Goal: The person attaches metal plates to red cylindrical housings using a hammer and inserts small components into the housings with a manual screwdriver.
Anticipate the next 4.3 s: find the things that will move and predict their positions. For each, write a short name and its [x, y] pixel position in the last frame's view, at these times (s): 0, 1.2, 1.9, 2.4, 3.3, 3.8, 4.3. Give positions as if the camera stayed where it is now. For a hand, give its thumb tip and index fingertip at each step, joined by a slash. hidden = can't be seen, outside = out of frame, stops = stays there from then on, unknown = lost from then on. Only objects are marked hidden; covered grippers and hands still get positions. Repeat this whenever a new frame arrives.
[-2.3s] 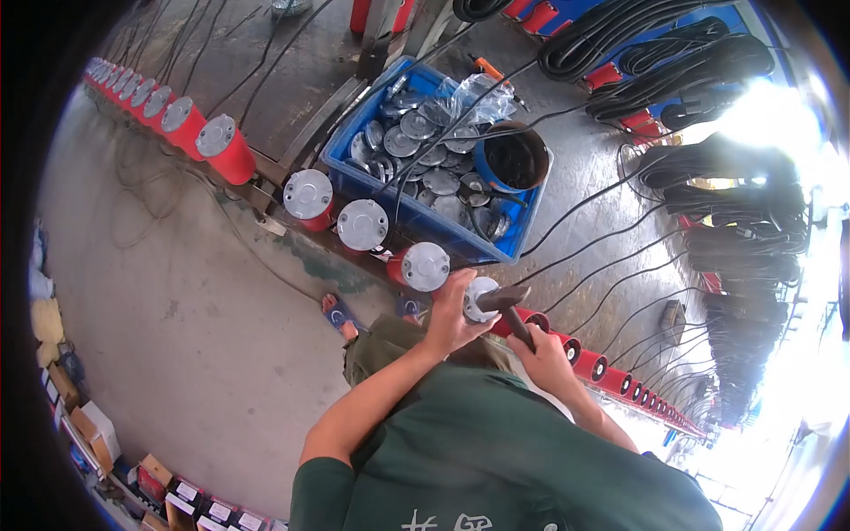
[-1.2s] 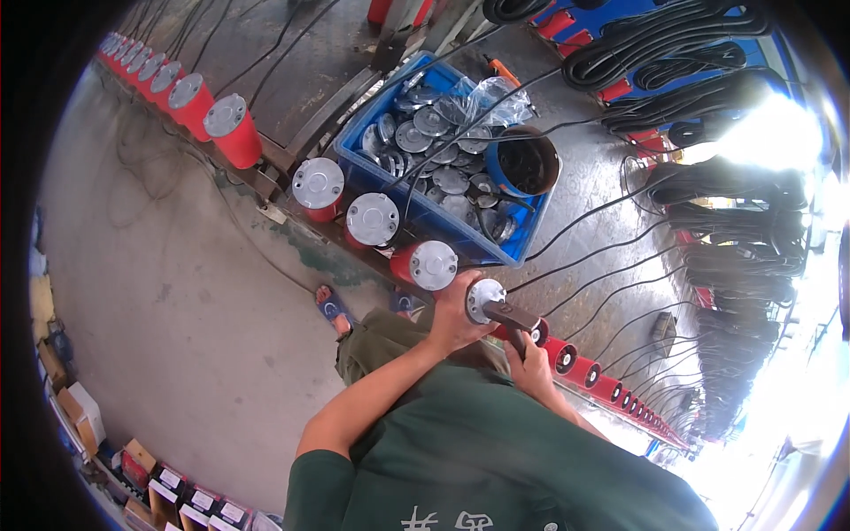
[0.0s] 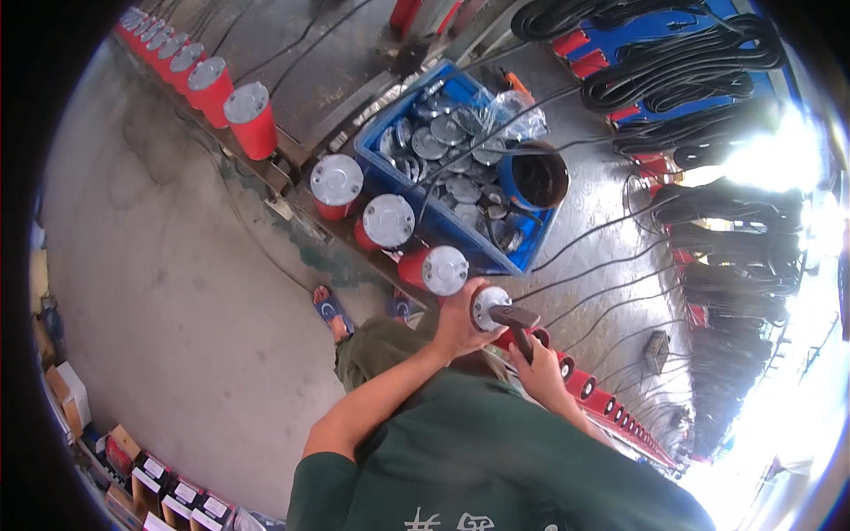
hammer: [515, 325] [475, 188] stops
green-handled pliers: hidden [527, 262] [540, 306] [532, 335] [546, 308] [533, 317] [527, 322]
right hand: [508, 344]/[515, 345] [545, 283]/[540, 252] [574, 320]/[559, 304] [551, 352]/[539, 356] [575, 338]/[567, 314] [569, 349]/[554, 312] [562, 336]/[549, 318]

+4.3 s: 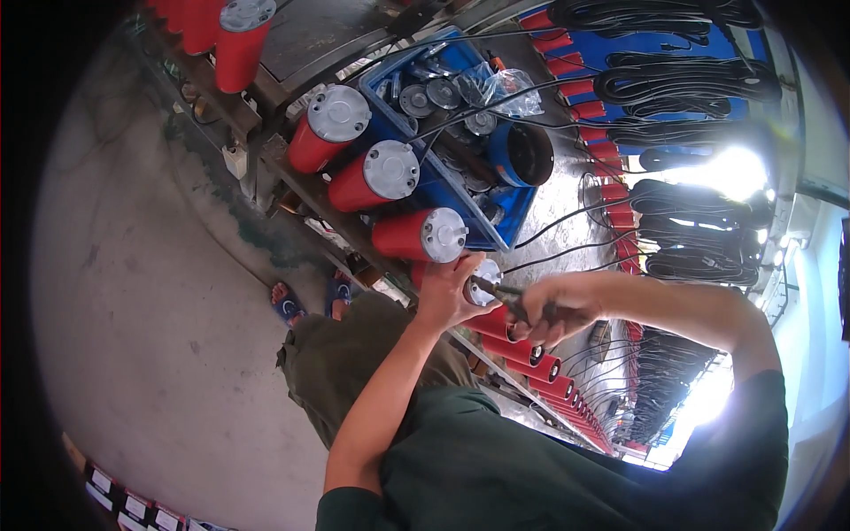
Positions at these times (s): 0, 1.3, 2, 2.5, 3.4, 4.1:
blue plastic crate of metal plates: [449, 141] [449, 141] [454, 146] [520, 250] [511, 277] [575, 297]
left hand: [492, 302]/[482, 257] [546, 228]/[534, 190] [540, 295]/[535, 299] [502, 264]/[497, 232] [254, 136]/[270, 77] [550, 285]/[559, 277]
right hand: [549, 313]/[535, 294] [564, 276]/[577, 284] [483, 169]/[461, 168] [564, 279]/[548, 277] [556, 318]/[556, 312] [558, 316]/[560, 312]

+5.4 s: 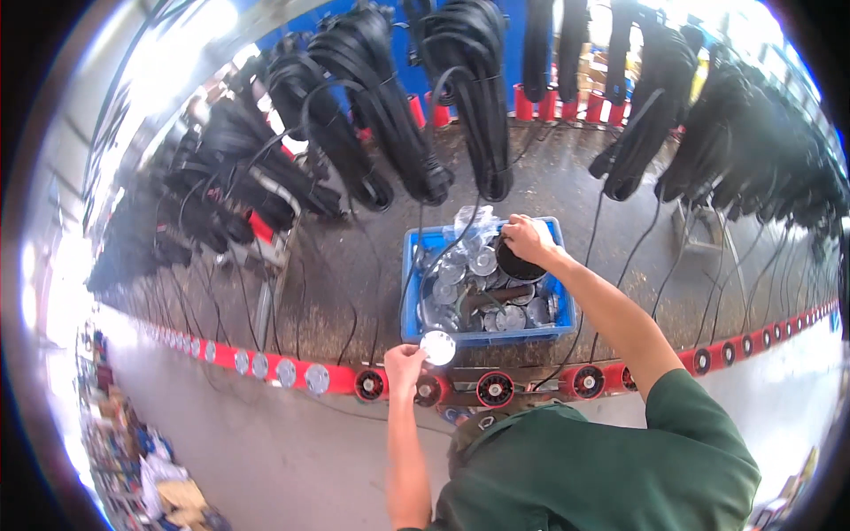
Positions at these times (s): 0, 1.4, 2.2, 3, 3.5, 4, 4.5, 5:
round metal plate: [437, 348] [458, 340] [479, 340] [451, 349] [405, 383] [336, 413] [328, 408] [340, 421]
left hand: [425, 344]/[424, 346] [425, 334]/[452, 315] [473, 347]/[474, 305] [447, 357]/[433, 321] [391, 390]/[388, 360] [323, 415]/[326, 393] [314, 411]/[319, 391] [327, 421]/[331, 403]
right hand: [507, 239]/[510, 238] [524, 251]/[523, 250] [477, 322]/[474, 313] [540, 258]/[541, 252] [556, 253]/[554, 251] [567, 256]/[564, 254] [458, 332]/[461, 330] [387, 396]/[375, 379]

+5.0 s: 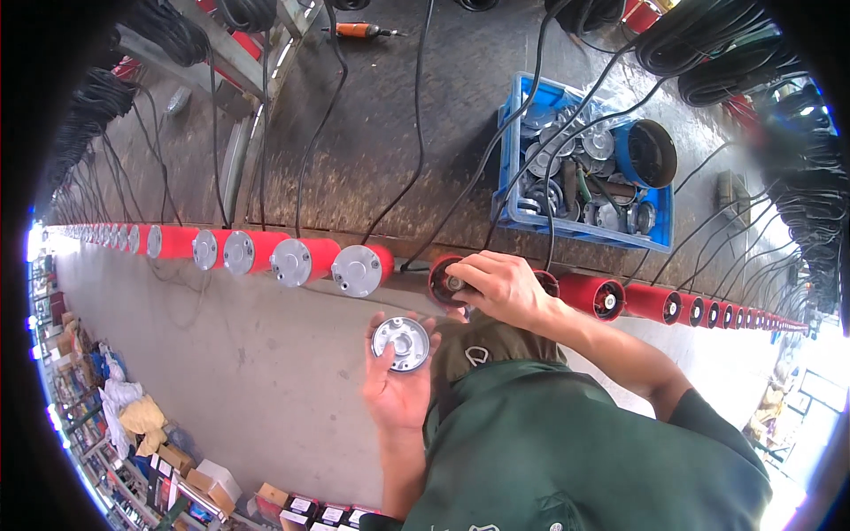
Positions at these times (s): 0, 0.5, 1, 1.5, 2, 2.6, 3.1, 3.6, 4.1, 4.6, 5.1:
round metal plate: [401, 344] [406, 337] [411, 331] [438, 336] [458, 289] [457, 285] [458, 286] [458, 284] [458, 283] [475, 290] [476, 294]
right hand: [463, 298]/[453, 273] [462, 298]/[453, 272] [461, 300]/[452, 271] [459, 362]/[455, 336] [479, 291]/[478, 271] [485, 278]/[481, 258] [488, 288]/[481, 266] [487, 286]/[481, 268] [457, 255]/[461, 242] [455, 248]/[449, 247] [461, 254]/[450, 257]

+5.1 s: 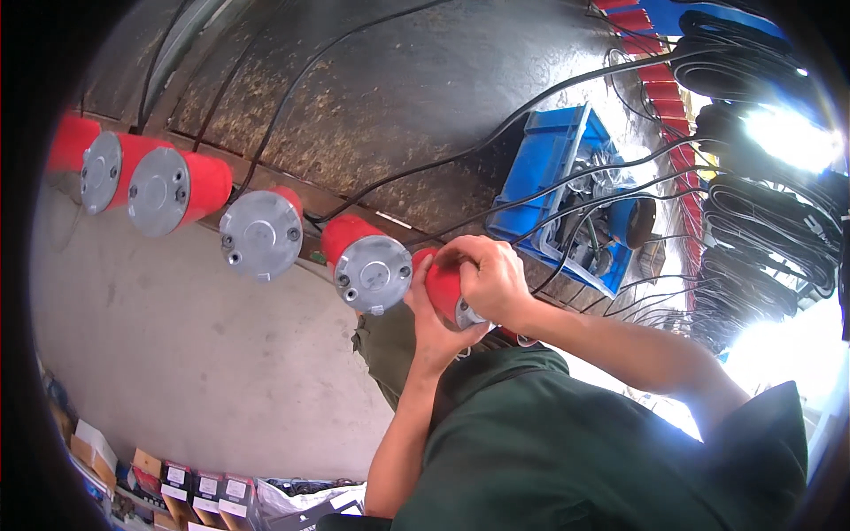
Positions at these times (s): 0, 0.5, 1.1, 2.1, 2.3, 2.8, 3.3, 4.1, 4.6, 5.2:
green-handled pliers: [589, 230] [589, 230] [589, 230] [589, 230] [589, 230] [589, 230] [561, 218] [551, 293] [534, 329] [532, 381]
red cylindrical housing: [449, 287] [441, 285] [441, 288] [442, 288] [441, 288] [437, 282] [444, 286] [472, 297] stops
round metal plate: [470, 311] [465, 311] [461, 317] [464, 309] [462, 311] [434, 288] [435, 290] [478, 301] stops
left hand: [492, 323]/[427, 255] [482, 323]/[425, 255] [485, 323]/[424, 259] [475, 318]/[422, 254] [476, 317]/[417, 255] [438, 301]/[409, 255] [450, 308]/[397, 275] [492, 307]/[482, 265] [499, 309]/[488, 266] [497, 309]/[489, 267]
right hand: [465, 262]/[447, 260] [457, 264]/[441, 261] [453, 264]/[447, 263] [449, 258]/[435, 257] [445, 258]/[435, 256] [493, 251]/[500, 239] [560, 235]/[562, 224] [584, 308]/[551, 271] [543, 380]/[541, 362] [541, 425]/[512, 397]

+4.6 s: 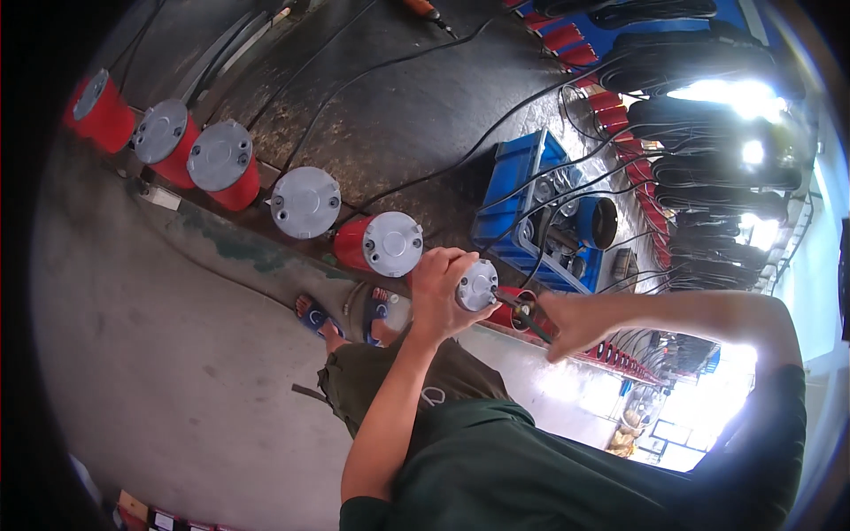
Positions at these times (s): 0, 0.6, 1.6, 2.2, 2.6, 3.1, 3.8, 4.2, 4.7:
green-handled pliers: [525, 312] [531, 334] [500, 300] [506, 289] [573, 271] [553, 251] [553, 251] hidden hidden
red cylindrical housing: [469, 285] [471, 284] [473, 282] [458, 281] [482, 304] stops
round metal plate: hidden hidden hidden hidden hidden hidden [504, 265] [588, 296] [598, 334]
left hand: [491, 301]/[478, 255] [489, 301]/[479, 256] [495, 302]/[482, 253] [474, 297]/[471, 257] [517, 287]/[522, 257] [462, 218]/[463, 214] [504, 262]/[493, 260] [589, 275]/[593, 262] [605, 343]/[594, 299]
right hand: [541, 354]/[536, 344] [549, 371]/[516, 363] [536, 341]/[537, 327] [504, 274]/[496, 287] [568, 297]/[575, 269] [582, 224]/[580, 220] [602, 216]/[602, 214] [616, 279]/[606, 279] [612, 320]/[613, 312]

